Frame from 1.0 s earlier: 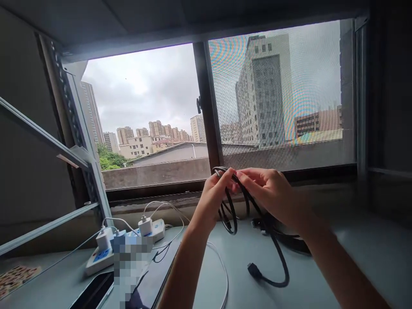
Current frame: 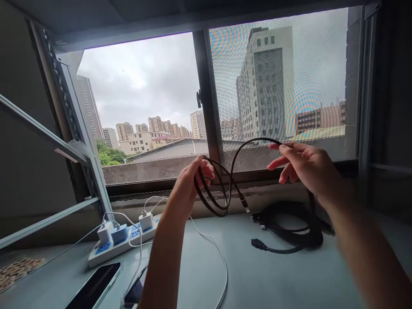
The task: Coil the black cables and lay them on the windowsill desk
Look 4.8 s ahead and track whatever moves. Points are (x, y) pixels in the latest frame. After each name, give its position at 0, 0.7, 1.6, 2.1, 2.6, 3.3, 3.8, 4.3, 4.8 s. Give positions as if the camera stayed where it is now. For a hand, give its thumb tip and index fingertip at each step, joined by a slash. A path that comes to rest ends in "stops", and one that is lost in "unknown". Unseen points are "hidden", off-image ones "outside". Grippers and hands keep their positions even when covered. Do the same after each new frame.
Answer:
black HDMI cable: (230, 176) (221, 178) (248, 186) (238, 183) (221, 183) (248, 174) (242, 173) (235, 179) (244, 194)
left hand: (208, 155)/(208, 168) (163, 156)/(175, 161) (199, 159)/(202, 163) (213, 153)/(224, 165) (218, 154)/(226, 168) (222, 162)/(208, 157) (224, 162)/(231, 165) (212, 162)/(208, 181) (233, 167)/(229, 192)
right hand: (276, 147)/(270, 151) (284, 147)/(295, 155) (280, 146)/(276, 136) (248, 161)/(246, 150) (228, 183)/(227, 166) (258, 158)/(254, 149) (256, 158)/(259, 156) (250, 166)/(249, 147) (242, 173)/(238, 162)

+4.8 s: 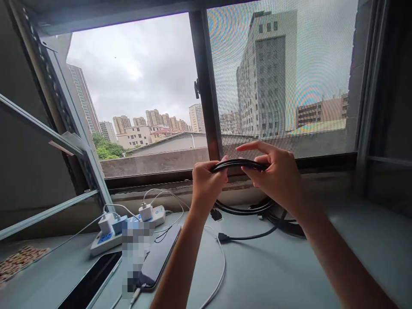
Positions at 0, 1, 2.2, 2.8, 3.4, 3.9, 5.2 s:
black HDMI cable: (241, 185) (262, 185) (264, 153) (248, 163) (236, 168) (243, 171) (242, 169)
left hand: (230, 159)/(226, 183) (247, 167)/(248, 186) (252, 172)/(254, 165) (228, 155)/(231, 154) (224, 151)/(225, 163) (215, 146)/(229, 168) (229, 149)/(227, 161)
right hand: (240, 164)/(236, 154) (259, 148)/(260, 130) (285, 128)/(305, 137) (260, 136)/(261, 129) (244, 146)/(249, 136) (251, 142)/(253, 141) (254, 141)/(264, 128)

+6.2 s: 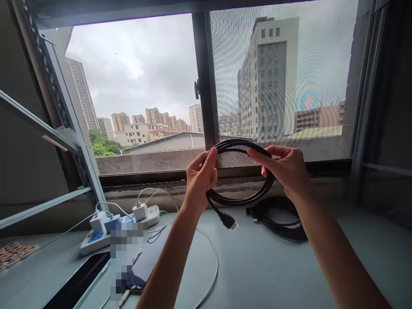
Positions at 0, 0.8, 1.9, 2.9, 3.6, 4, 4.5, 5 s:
black HDMI cable: (238, 172) (227, 178) (233, 182) (234, 182) (236, 182) (234, 183) (224, 206) (226, 225)
left hand: (218, 149)/(216, 165) (209, 152)/(215, 165) (215, 153)/(208, 175) (217, 156)/(211, 173) (219, 156)/(214, 175) (222, 155)/(209, 177) (222, 176)/(209, 189) (218, 199)/(217, 198)
right hand: (247, 151)/(259, 163) (236, 156)/(245, 169) (239, 152)/(245, 144) (242, 149)/(248, 149) (241, 152)/(247, 150) (241, 153)/(245, 149) (235, 185)/(233, 181) (236, 211)/(237, 205)

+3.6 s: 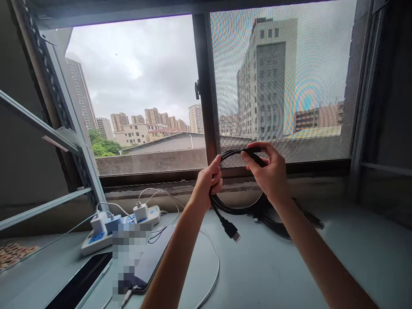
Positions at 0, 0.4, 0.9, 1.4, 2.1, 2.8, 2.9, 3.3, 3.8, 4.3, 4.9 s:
black HDMI cable: (237, 182) (235, 183) (225, 206) (227, 225) stops
left hand: (220, 156)/(215, 175) (223, 155)/(211, 177) (222, 176)/(210, 189) (219, 199)/(218, 198) (230, 255)/(231, 266) (234, 262)/(229, 274) (232, 255)/(228, 269) (229, 261)/(231, 263) (229, 259)/(232, 266) stops
right hand: (242, 152)/(248, 150) (242, 153)/(246, 149) (235, 185)/(233, 181) (236, 211)/(237, 205) (264, 218)/(262, 210) (274, 221)/(275, 224) (275, 221)/(276, 223) (281, 222)/(283, 227) (277, 225)/(278, 223) (280, 216)/(282, 223) (307, 218)/(307, 209)

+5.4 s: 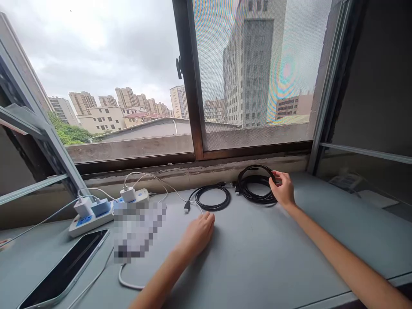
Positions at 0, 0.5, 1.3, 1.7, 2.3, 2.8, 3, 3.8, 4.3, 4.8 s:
black HDMI cable: (257, 181) (250, 183) (234, 205) (244, 189) (241, 185) (225, 178) (221, 190) (249, 168) (249, 168) (245, 152)
left hand: (211, 222)/(213, 229) (212, 218)/(218, 220) (221, 224)/(226, 213) (219, 225)/(225, 217) (215, 225)/(222, 217) (214, 227)/(220, 221) (212, 229)/(218, 222) (207, 208)/(211, 201) (217, 155)/(226, 149) (186, 127)/(193, 126)
right hand: (271, 178)/(270, 174) (252, 188)/(250, 182) (232, 224)/(244, 229) (253, 186)/(258, 202) (262, 171)/(257, 183) (202, 149)/(208, 143) (203, 150)/(207, 148) (235, 121)/(237, 147) (257, 112)/(244, 117) (251, 136)/(248, 132)

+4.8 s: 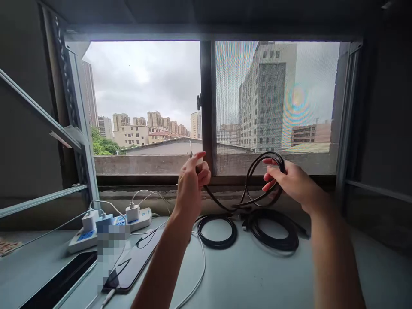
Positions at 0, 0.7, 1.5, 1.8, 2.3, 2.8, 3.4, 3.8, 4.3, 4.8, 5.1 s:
black HDMI cable: (257, 185) (221, 187) (221, 210) (206, 200) (192, 193) (204, 180) (201, 165) (216, 178) (206, 185) (205, 186) (205, 180)
left hand: (200, 155)/(206, 154) (158, 145)/(162, 148) (227, 170)/(221, 159) (207, 159)/(199, 157) (204, 160)/(193, 158) (201, 156)/(198, 152) (152, 151)/(154, 141) (141, 146)/(155, 148) (164, 154)/(171, 152) (156, 157)/(159, 149) (158, 154)/(157, 149)
right hand: (265, 167)/(262, 163) (252, 149)/(252, 158) (219, 171)/(218, 164) (213, 178)/(217, 188) (200, 196)/(203, 191) (223, 170)/(222, 174) (283, 150)/(274, 149) (263, 158)/(259, 157) (234, 175)/(222, 171) (235, 182)/(225, 181) (243, 169)/(234, 169)

